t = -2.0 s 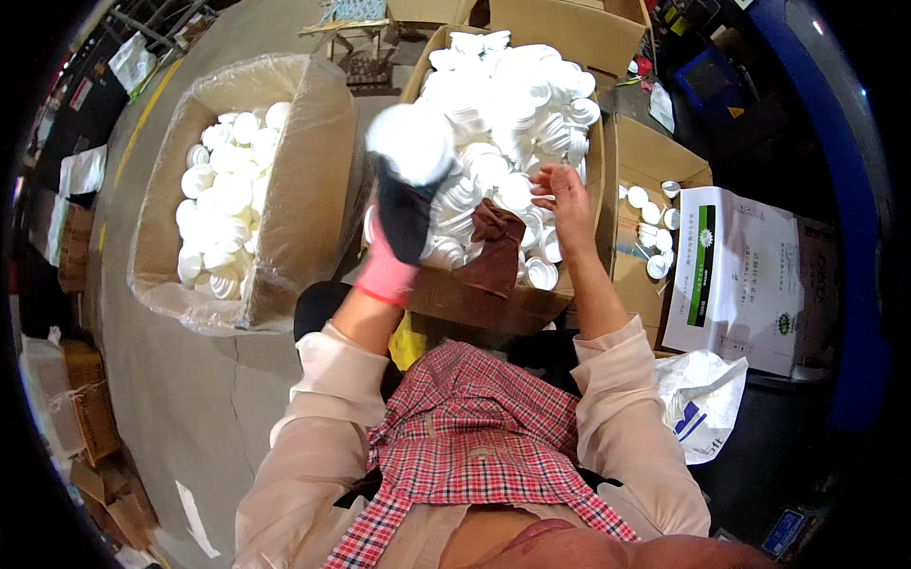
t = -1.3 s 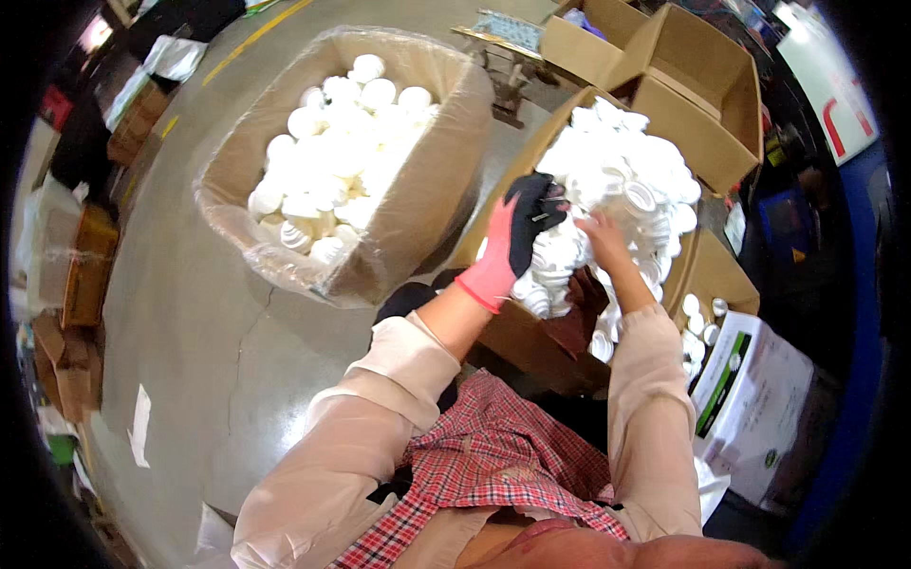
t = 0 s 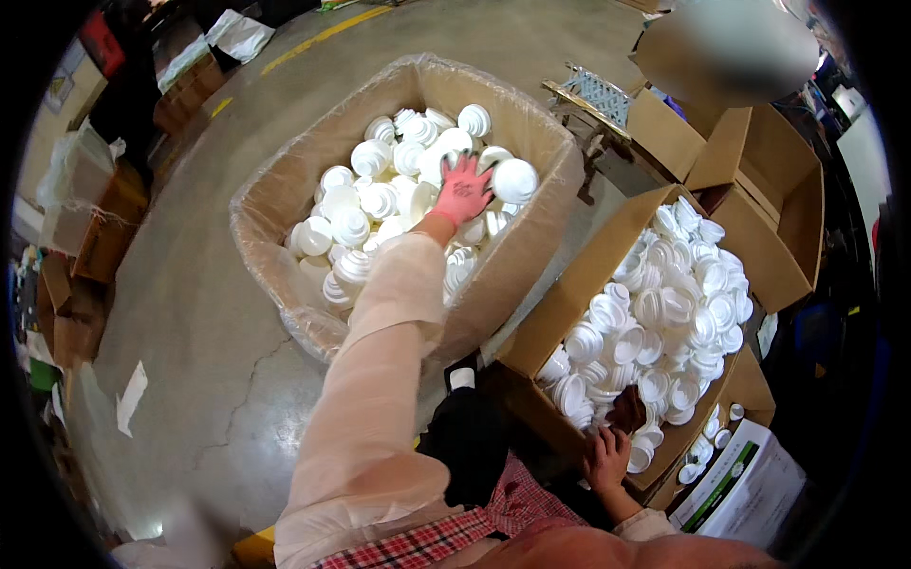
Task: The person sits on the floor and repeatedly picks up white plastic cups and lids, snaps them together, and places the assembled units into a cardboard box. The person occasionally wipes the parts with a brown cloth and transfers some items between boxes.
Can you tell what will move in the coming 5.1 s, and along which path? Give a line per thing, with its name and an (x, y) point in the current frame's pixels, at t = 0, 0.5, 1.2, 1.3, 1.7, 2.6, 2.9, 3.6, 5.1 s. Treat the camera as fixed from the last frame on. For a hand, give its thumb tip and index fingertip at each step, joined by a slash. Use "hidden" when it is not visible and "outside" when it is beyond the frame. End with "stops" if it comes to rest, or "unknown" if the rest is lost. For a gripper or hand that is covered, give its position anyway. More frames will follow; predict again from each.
left hand: (487, 198)/(488, 171) (344, 244)/(345, 221) (453, 243)/(457, 221) (453, 224)/(458, 198) (373, 195)/(365, 166) (416, 279)/(414, 251) (377, 314)/(376, 298) (434, 347)/(420, 316) (662, 435)/(668, 429)
right hand: (589, 460)/(597, 438) (589, 458)/(597, 435) (588, 457)/(596, 436) (588, 460)/(597, 438) (587, 467)/(595, 443) (585, 458)/(594, 436) (585, 453)/(594, 432) (581, 448)/(595, 425) (598, 438)/(613, 423)

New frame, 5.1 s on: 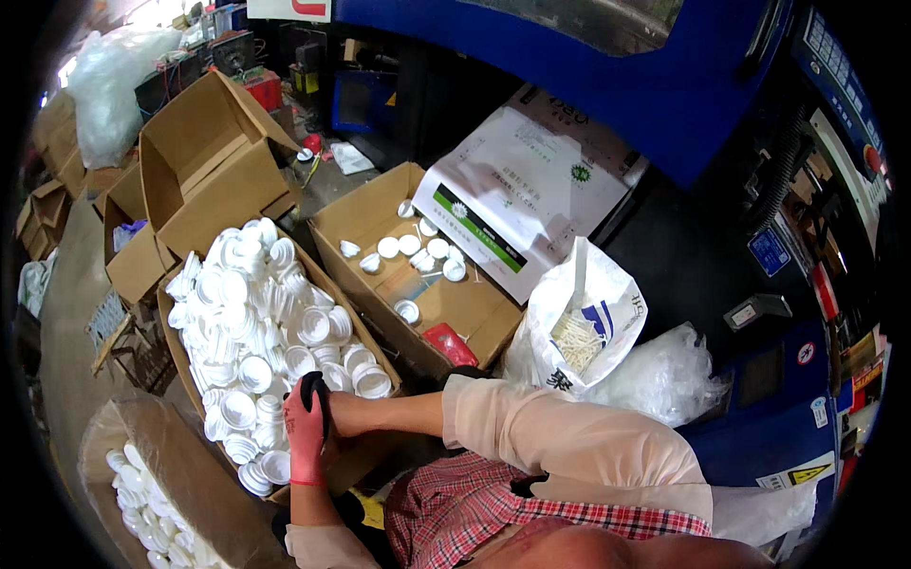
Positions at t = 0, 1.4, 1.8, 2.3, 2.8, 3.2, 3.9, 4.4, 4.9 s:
brown cloth: hidden hidden hidden (325, 418) (328, 413) (330, 407) (325, 395) (300, 400) (315, 433)
white plastic sprue stick: hidden hidden hidden hidden hidden hidden (461, 369) (438, 340) (331, 370)
left hand: (312, 391)/(312, 379) (307, 388)/(307, 378) (310, 388)/(313, 379) (287, 387)/(295, 375) (309, 412)/(300, 393) (316, 423)/(306, 397) (336, 422)/(324, 395) (344, 423)/(327, 400) (289, 396)/(270, 383)
right hand: (331, 439)/(318, 423) (324, 428)/(316, 421) (324, 428)/(320, 424) (339, 397)/(332, 397) (488, 259)/(485, 243) (437, 360)/(417, 341) (438, 366)/(435, 363) (443, 352)/(445, 348) (323, 342)/(316, 332)

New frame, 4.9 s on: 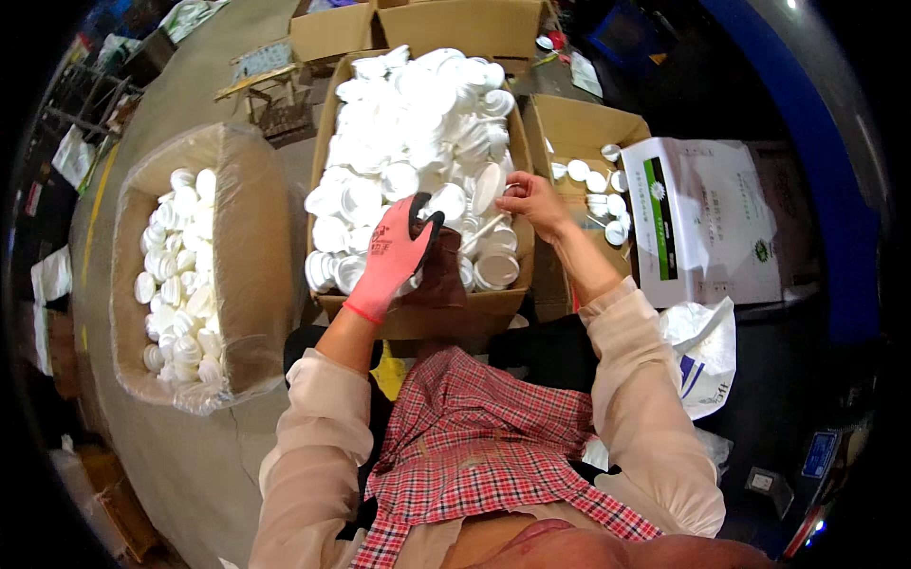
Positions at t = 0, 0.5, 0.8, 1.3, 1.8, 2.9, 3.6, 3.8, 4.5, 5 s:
brown cloth: (441, 270) (441, 270) (441, 270) (441, 270) (430, 267) (396, 241) (487, 271) (480, 273) (443, 250) (436, 209)
white ribbed plastic cup: (448, 203) (421, 219) (396, 212) (382, 204) (378, 211) (403, 250) hidden hidden hidden hidden
white plastic lid: (488, 188) (475, 229) (467, 257) (467, 257) hidden hidden hidden hidden (402, 211) (426, 217)
white plastic sprue stick: (484, 230) (425, 262) (535, 269) hidden hidden hidden hidden hidden hidden hidden
left hand: (434, 223)/(423, 199) (430, 215)/(417, 181) (418, 233)/(402, 188) (418, 222)/(399, 186) (406, 230)/(362, 189) (435, 242)/(428, 210) (413, 232)/(396, 211) (418, 230)/(404, 214) (387, 202)/(405, 183) (421, 221)/(425, 200)
right hand: (498, 202)/(497, 188) (433, 231)/(436, 225) (555, 240)/(555, 238) (520, 278)/(515, 262) (443, 249)/(445, 244) (416, 242)/(403, 226) (479, 247)/(484, 224) (473, 256)/(478, 236) (455, 235)/(445, 220) (445, 230)/(439, 209)

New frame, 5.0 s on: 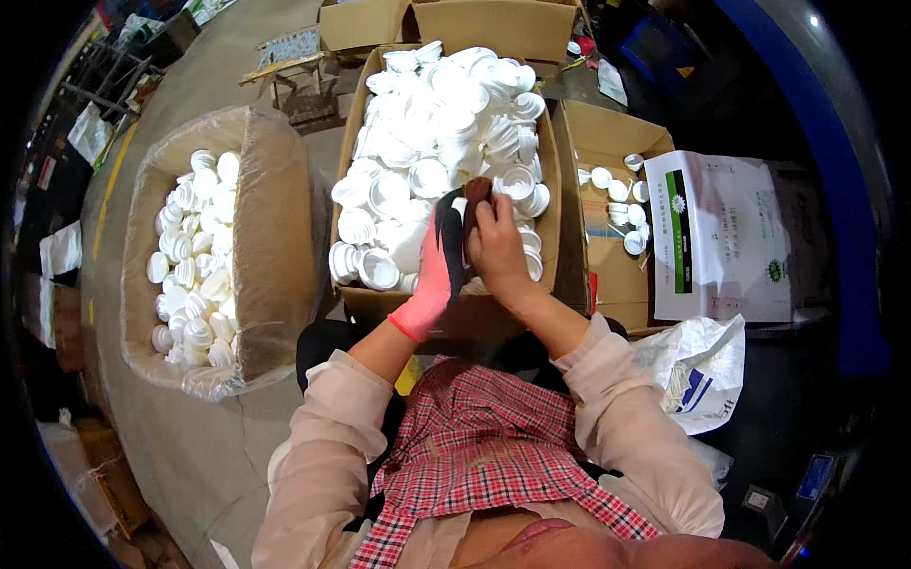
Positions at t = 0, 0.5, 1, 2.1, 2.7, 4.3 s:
brown cloth: (475, 206) (445, 290) stops
white plastic lid: (460, 213) (391, 195) (404, 196) (435, 205) (471, 218) (318, 198)
white ribbed plastic cup: hidden (513, 183) (474, 192) (455, 206) (479, 212) (321, 196)
left hand: (455, 217)/(459, 197) (336, 179)/(399, 157) (370, 182)/(425, 164) (457, 217)/(443, 174) (480, 232)/(460, 200) (287, 219)/(311, 183)
right hand: (477, 228)/(473, 206) (519, 206)/(512, 192) (483, 220)/(470, 177) (461, 244)/(462, 185) (507, 174)/(488, 188) (452, 241)/(454, 186)

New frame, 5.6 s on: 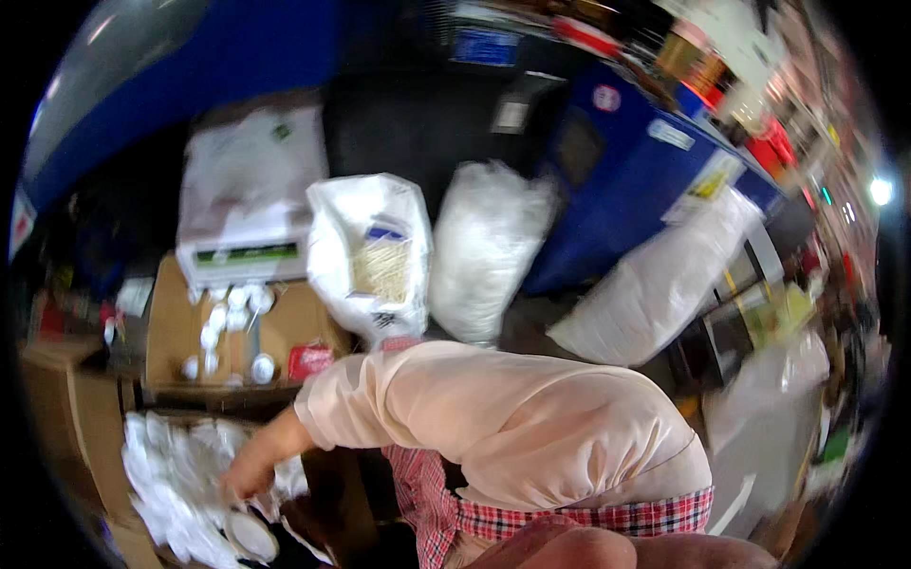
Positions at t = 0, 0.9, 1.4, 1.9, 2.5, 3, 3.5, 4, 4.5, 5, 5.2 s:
brown cloth: (313, 527) (313, 527) (313, 527) (313, 527) (313, 527) (313, 527) (313, 527) (313, 527) (313, 527) (303, 517) (305, 510)
white plastic lid: (252, 536) (255, 539) (258, 548) (263, 543) (260, 541) (262, 510) (258, 536) (276, 539) outside hidden hidden
white ribbed plastic cup: hidden (234, 480) (231, 517) (255, 530) (255, 534) (257, 504) (254, 531) (273, 537) outside hidden hidden
left hand: (253, 483)/(214, 487) (273, 526)/(245, 532) (256, 561)/(234, 541) (272, 521)/(237, 529) (264, 532)/(244, 524) (280, 504)/(255, 513) (252, 554)/(239, 525) (265, 544)/(254, 530) outside (261, 559)/(259, 547) (260, 541)/(263, 531)
right hand: (257, 492)/(252, 494) (257, 503)/(212, 478) (258, 519)/(205, 508) (277, 523)/(236, 534) (282, 524)/(244, 537) (222, 506)/(238, 500) (280, 523)/(226, 515) (309, 531)/(245, 531) (269, 500)/(248, 503) (337, 499)/(324, 498) (345, 499)/(331, 498)

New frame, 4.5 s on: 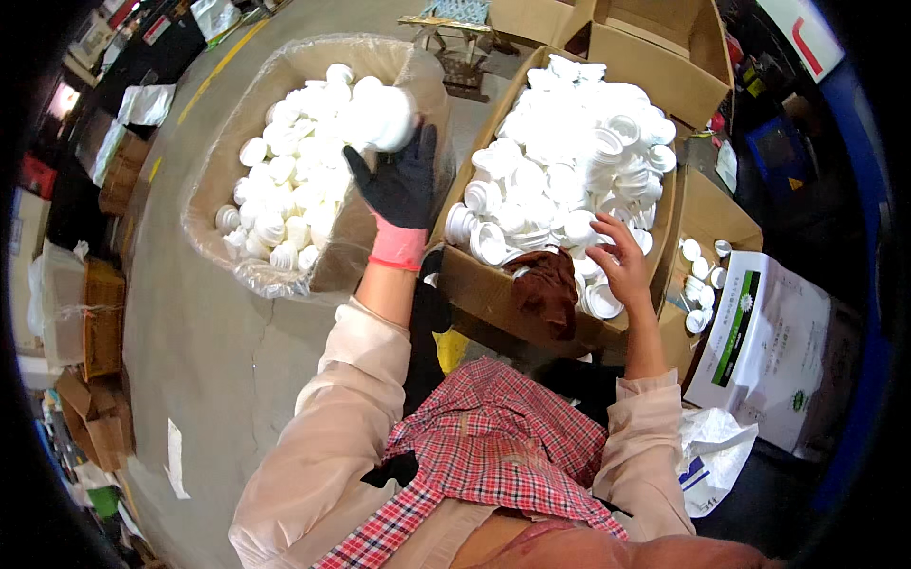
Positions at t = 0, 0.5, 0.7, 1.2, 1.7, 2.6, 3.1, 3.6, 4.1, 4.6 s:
brown cloth: (545, 292) (556, 277) (553, 277) (569, 294) (547, 269) (538, 271) stops
white plastic cup and lid pair: hidden (659, 293) (659, 293) (659, 293) (659, 293) (651, 289) (697, 273) hidden hidden hidden
white plastic cup and lid pair: hidden (694, 283) (694, 283) (694, 283) (694, 283) (694, 283) (694, 283) (692, 282) (710, 263) hidden
left hand: (370, 145)/(411, 120) (545, 196)/(550, 200) (561, 211)/(560, 216) (574, 235)/(573, 229) (553, 330)/(570, 307) (552, 338)/(566, 319) (552, 337)/(565, 319) stops
right hand: (590, 252)/(594, 224) (547, 314)/(549, 297) (535, 315)/(540, 299) (564, 298)/(569, 275) (649, 299)/(652, 270) (634, 305)/(645, 283) (678, 286)/(697, 275) (676, 288)/(702, 271) (689, 273)/(702, 265) (691, 325)/(709, 310)

